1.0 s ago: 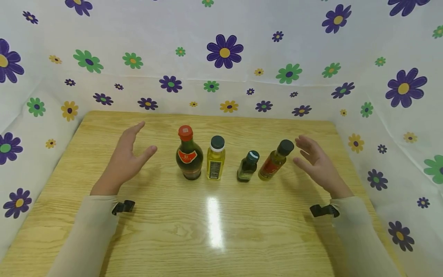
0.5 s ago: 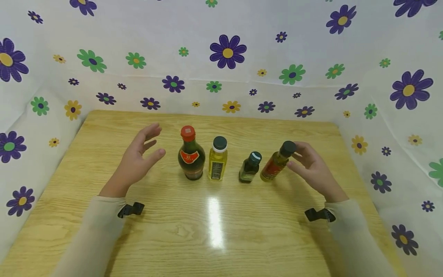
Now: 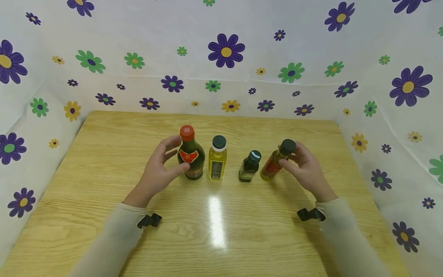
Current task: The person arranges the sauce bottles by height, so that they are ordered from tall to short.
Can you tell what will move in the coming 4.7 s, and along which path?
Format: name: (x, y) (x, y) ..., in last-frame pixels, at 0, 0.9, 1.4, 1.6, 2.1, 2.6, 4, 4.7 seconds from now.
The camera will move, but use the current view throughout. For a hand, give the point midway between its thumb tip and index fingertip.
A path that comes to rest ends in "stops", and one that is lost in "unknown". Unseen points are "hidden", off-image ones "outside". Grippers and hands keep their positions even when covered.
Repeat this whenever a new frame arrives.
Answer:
tall green bottle with red cap: (191, 155) (190, 155) (191, 155) (191, 156) (191, 155) (187, 156) (177, 140) (174, 130)
left hand: (187, 150) (193, 152) (192, 151) (193, 150) (196, 153) (192, 153) (182, 137) (179, 127)

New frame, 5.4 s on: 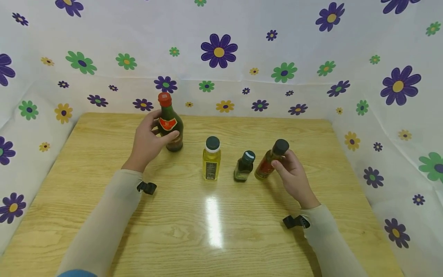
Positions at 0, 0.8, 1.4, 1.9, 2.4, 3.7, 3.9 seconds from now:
left hand: (175, 122) (173, 119) (173, 120) (173, 120) (173, 121) (165, 125) (174, 134)

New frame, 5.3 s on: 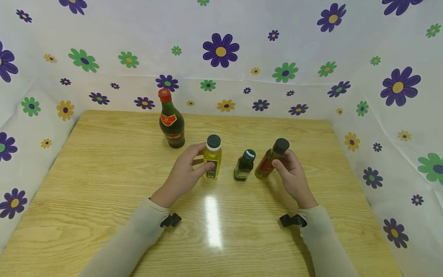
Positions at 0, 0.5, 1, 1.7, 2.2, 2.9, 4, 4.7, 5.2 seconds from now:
clear bottle of yellow oil: (213, 158) (213, 159) (208, 154) (205, 137) (204, 129) (204, 126) stops
left hand: (215, 154) (215, 154) (211, 149) (207, 130) (206, 123) (206, 120) stops

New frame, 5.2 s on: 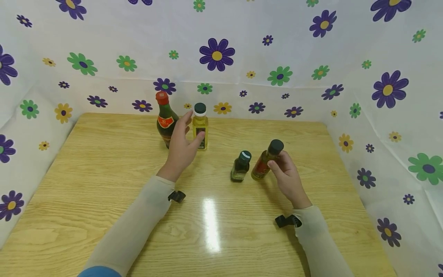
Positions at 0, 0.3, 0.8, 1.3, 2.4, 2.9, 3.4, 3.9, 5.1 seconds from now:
left hand: (201, 122) (201, 126) (219, 146) (235, 160) (243, 164) stops

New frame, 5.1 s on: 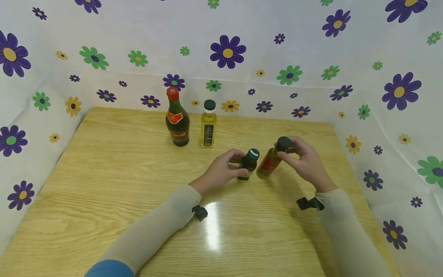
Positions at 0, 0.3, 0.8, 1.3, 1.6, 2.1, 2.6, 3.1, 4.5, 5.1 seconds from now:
slim bottle with red label and black cap: (273, 158) (275, 153) (267, 134) (252, 129) (247, 128) (240, 128) (237, 128) (233, 129) stops
left hand: (248, 163) (247, 163) (248, 163) (248, 163) (247, 162) (247, 162) (247, 163) (247, 163) (190, 127) (177, 111)
right hand: (278, 147) (281, 142) (272, 124) (257, 118) (251, 116) (244, 116) (241, 118) (236, 118) stops

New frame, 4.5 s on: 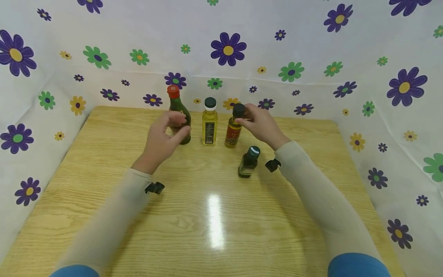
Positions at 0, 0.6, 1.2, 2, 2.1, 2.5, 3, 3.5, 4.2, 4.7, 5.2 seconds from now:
short dark green bottle: (248, 162) (248, 162) (248, 162) (248, 162) (248, 162) (248, 162) (249, 162) (248, 163) (255, 154) (259, 138) (258, 136)
left hand: (191, 124) (179, 109) (181, 110) stops
right hand: (238, 117) (238, 118) (237, 119) (250, 117) (255, 119) (257, 143) (250, 159) (251, 160) (258, 150) (260, 135) (260, 132)

